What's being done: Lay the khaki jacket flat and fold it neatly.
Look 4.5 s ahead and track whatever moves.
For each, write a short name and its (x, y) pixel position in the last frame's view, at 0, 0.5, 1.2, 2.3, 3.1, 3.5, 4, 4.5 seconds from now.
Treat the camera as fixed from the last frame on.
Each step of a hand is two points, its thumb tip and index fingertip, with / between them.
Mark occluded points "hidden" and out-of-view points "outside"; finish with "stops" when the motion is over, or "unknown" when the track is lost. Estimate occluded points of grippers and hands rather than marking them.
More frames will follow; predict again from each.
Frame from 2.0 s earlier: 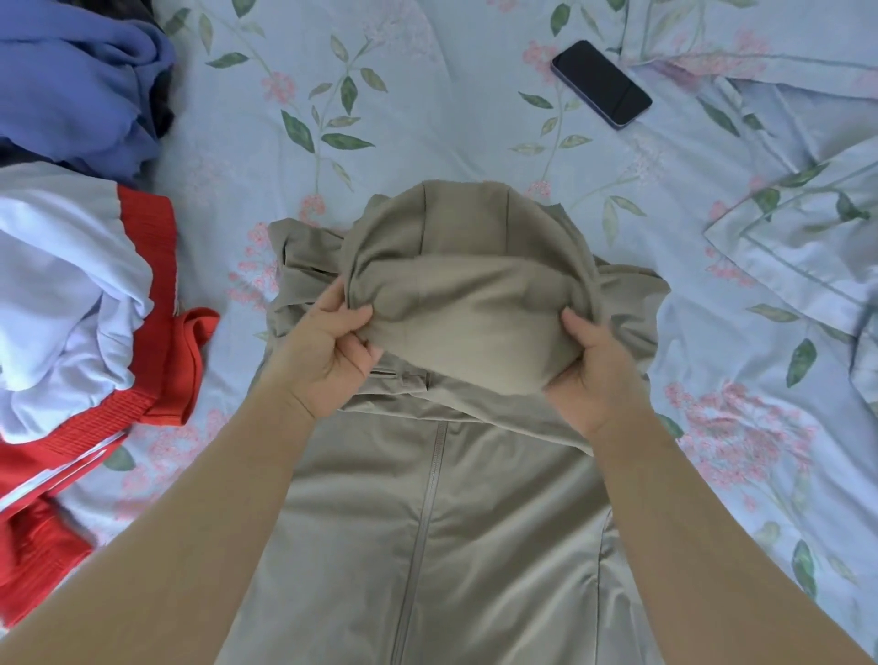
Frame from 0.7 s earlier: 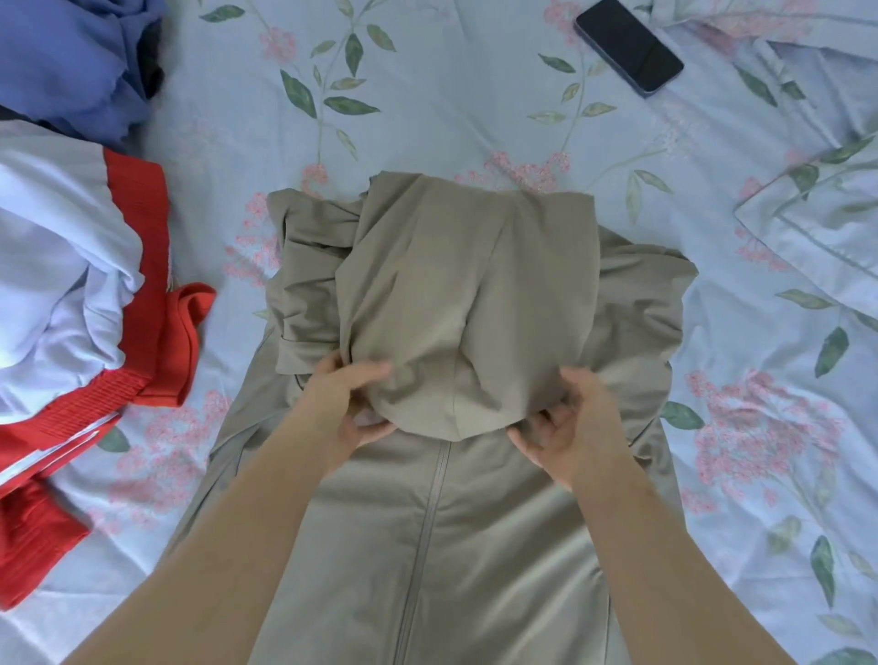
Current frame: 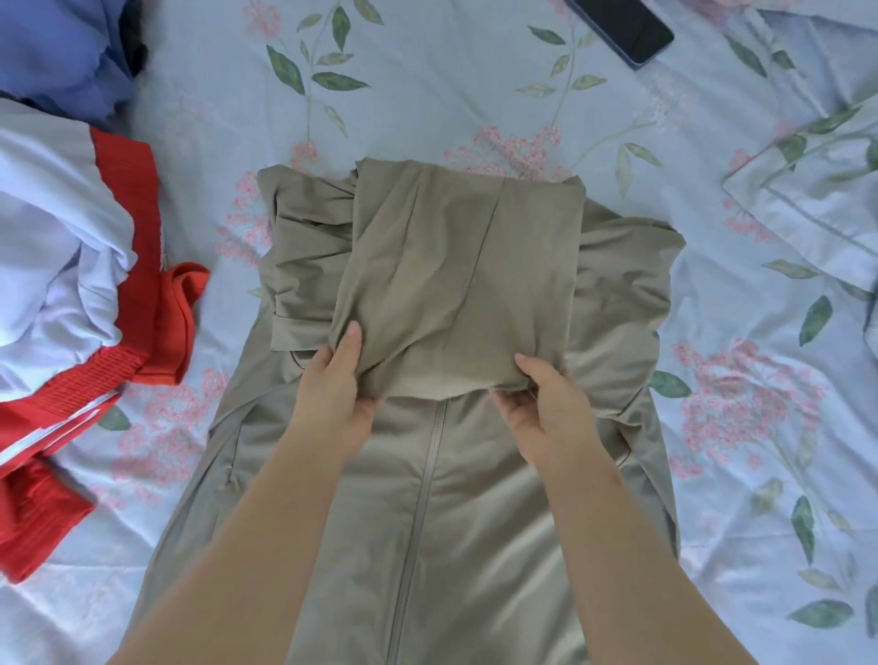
khaki hooded jacket: (439, 418) (433, 447) (426, 461) (419, 466) (434, 470) (455, 429) (480, 302) (462, 308)
left hand: (362, 326)/(370, 331) (407, 449)/(417, 394) outside outside (348, 585)/(345, 555) (322, 364)/(317, 377) (337, 110)/(355, 50) (444, 474)/(477, 379)
right hand: (505, 360)/(517, 353) (471, 476)/(473, 416) outside outside (535, 571)/(555, 588) (654, 467)/(628, 454) (682, 181)/(682, 117) (547, 496)/(567, 424)

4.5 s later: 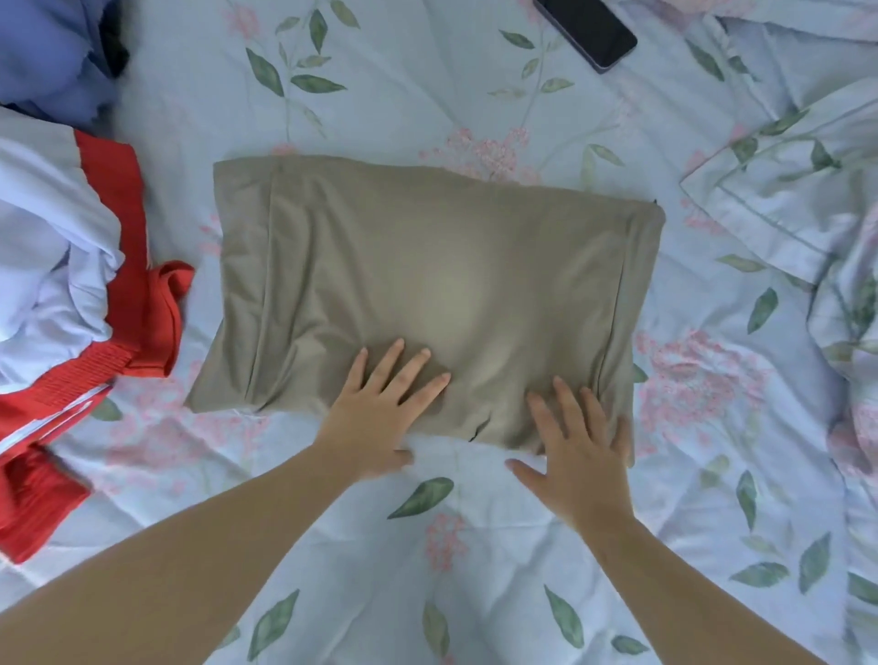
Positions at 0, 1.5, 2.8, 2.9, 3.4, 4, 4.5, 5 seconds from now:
khaki hooded jacket: (436, 302) (449, 392) (439, 382) (440, 381) (440, 363) (447, 369) (445, 377) (452, 383)
left hand: (420, 456)/(449, 367) (275, 480)/(267, 511) (355, 269)/(354, 234) (354, 264)/(350, 241) (364, 246)/(348, 193) (453, 291)/(439, 230) (459, 297)/(448, 272) (438, 293)/(440, 284)
right hand: (515, 475)/(535, 409) (449, 477)/(452, 430) (506, 272)/(537, 223) (503, 270)/(529, 246) (504, 261)/(525, 212) (517, 456)/(543, 461) (450, 465)/(453, 466) (466, 471)/(478, 448)

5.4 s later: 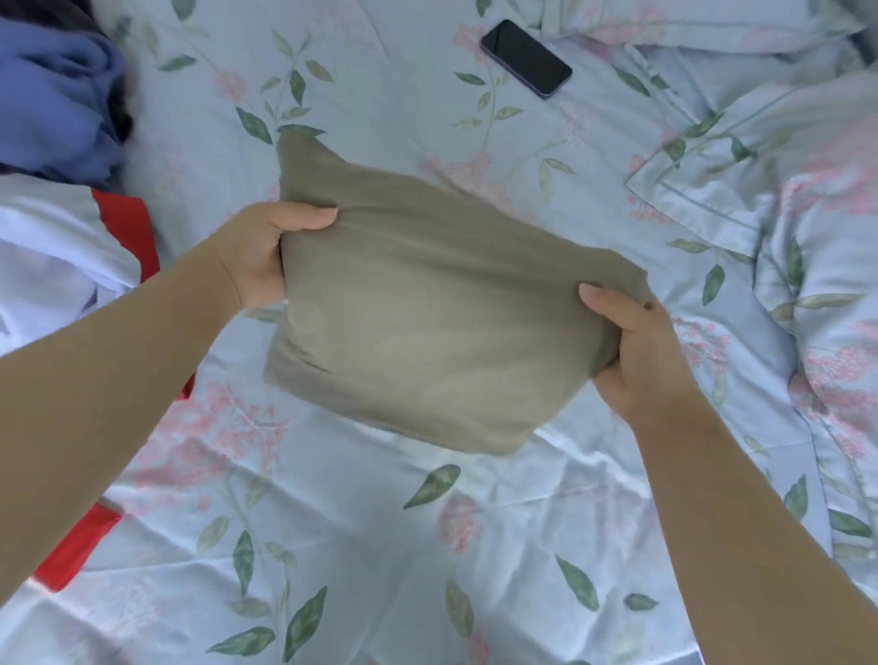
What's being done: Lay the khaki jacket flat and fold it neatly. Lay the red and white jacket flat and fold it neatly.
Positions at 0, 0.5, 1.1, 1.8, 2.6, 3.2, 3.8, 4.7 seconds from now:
khaki hooded jacket: (453, 315) (432, 397) (433, 447) (431, 460) (596, 419) (598, 403) stops
red and white jacket: (69, 267) (69, 267) (69, 267) (69, 267) (69, 267) (69, 267) (69, 267) (34, 511)
left hand: (333, 223)/(363, 217) (324, 491)/(326, 442) (322, 428)/(309, 424) (341, 423)/(332, 435) (563, 432)/(549, 381) (370, 505)/(365, 456) outside outside
right hand: (579, 291)/(573, 262) (544, 459)/(540, 447) (528, 413)/(529, 406) (501, 423)/(508, 434) (625, 414)/(645, 368) (450, 454)/(452, 400) (90, 491)/(115, 428) outside

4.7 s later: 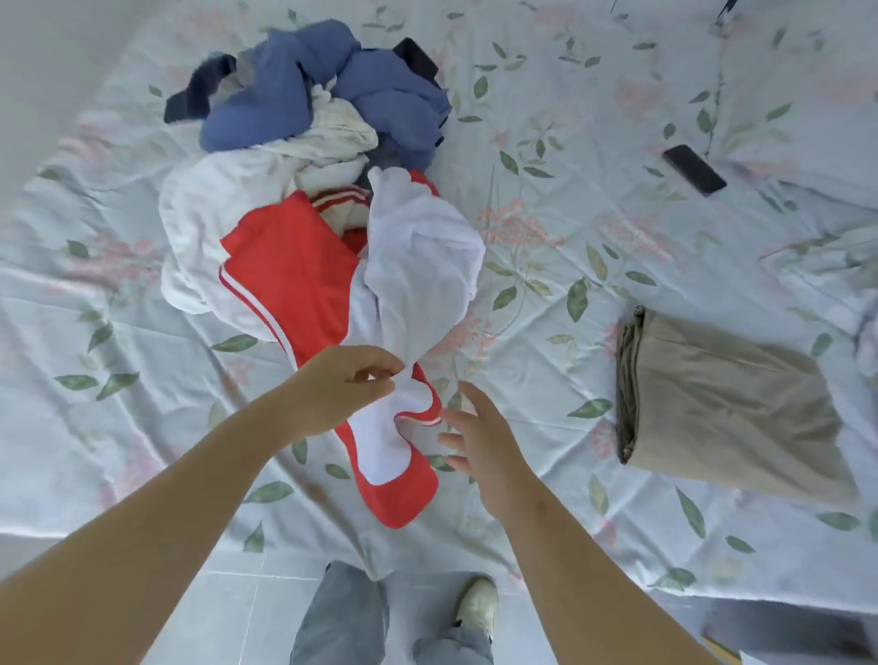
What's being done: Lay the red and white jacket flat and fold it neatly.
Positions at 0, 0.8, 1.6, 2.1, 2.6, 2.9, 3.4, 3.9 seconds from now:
red and white jacket: (368, 322) (423, 255) (403, 251) (440, 316) (455, 312) (448, 224) (451, 306) (479, 301)
left hand: (391, 381)/(406, 369) outside unknown

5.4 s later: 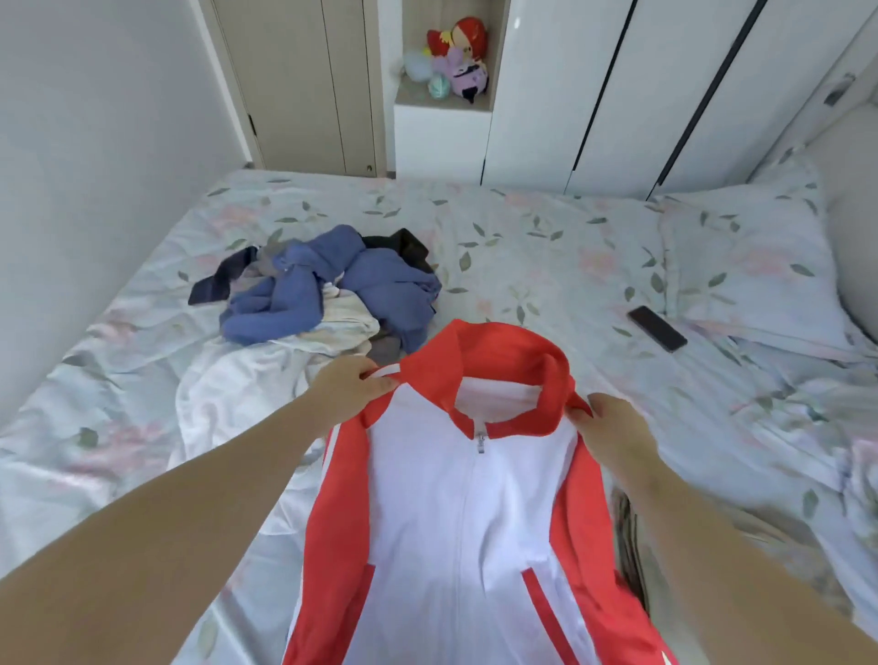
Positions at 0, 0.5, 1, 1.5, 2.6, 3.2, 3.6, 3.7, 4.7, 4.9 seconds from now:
red and white jacket: (466, 535) (486, 431) (483, 442) (484, 444) (472, 454) (469, 450) (457, 440) (449, 434) stops
left hand: (399, 375)/(371, 395) (438, 312)/(431, 324) (437, 380)/(424, 356) (427, 380)/(420, 360) (335, 366)/(328, 360) (296, 382)/(300, 372) (298, 433)/(302, 401) (303, 429)/(311, 392) (263, 383)/(257, 362) (250, 388)/(245, 375)
right hand: (569, 400)/(590, 429) (560, 332)/(555, 341) (513, 393)/(524, 373) (489, 378)/(498, 358) (472, 457)/(486, 432) (469, 458)/(483, 433) (398, 415)/(401, 379) (344, 413)/(337, 368) (361, 381)/(356, 371) (357, 367)/(352, 347)

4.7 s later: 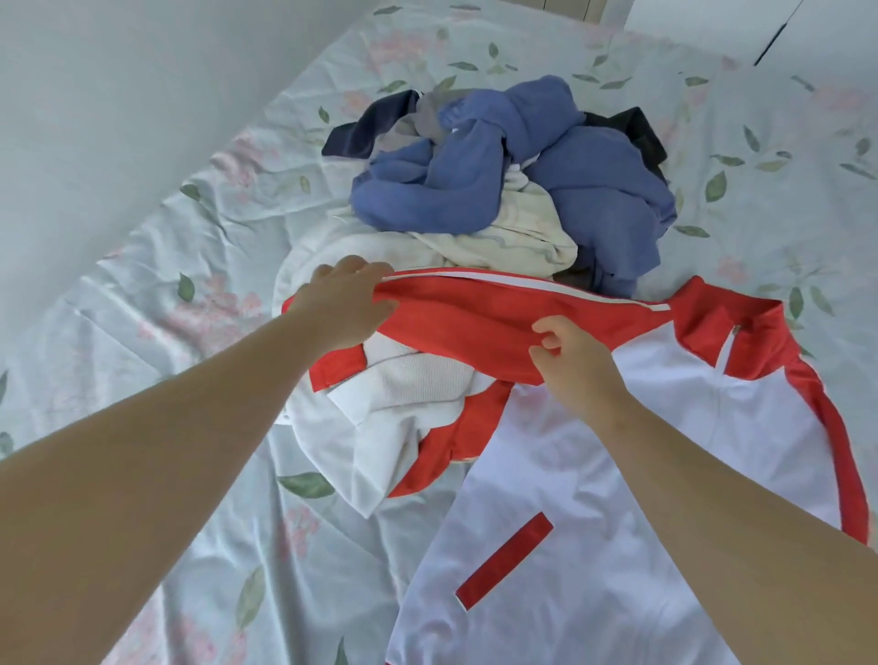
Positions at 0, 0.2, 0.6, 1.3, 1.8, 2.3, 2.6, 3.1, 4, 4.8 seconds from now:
red and white jacket: (658, 500) (658, 488) (618, 452) (645, 520) (624, 548) (690, 590) (693, 579) (678, 545) (757, 586) (755, 538)
left hand: (390, 299)/(389, 262) (371, 297)/(368, 275) (338, 220)/(309, 228) (438, 342)/(437, 298) (691, 623)/(709, 565) (755, 644)/(741, 577) (828, 622)/(822, 552) (814, 646)/(788, 563) (810, 645)/(767, 559) outside
right hand: (535, 344)/(528, 322) (532, 318)/(531, 281) (514, 233)/(514, 243) (532, 363)/(539, 322) outside outside outside outside outside outside

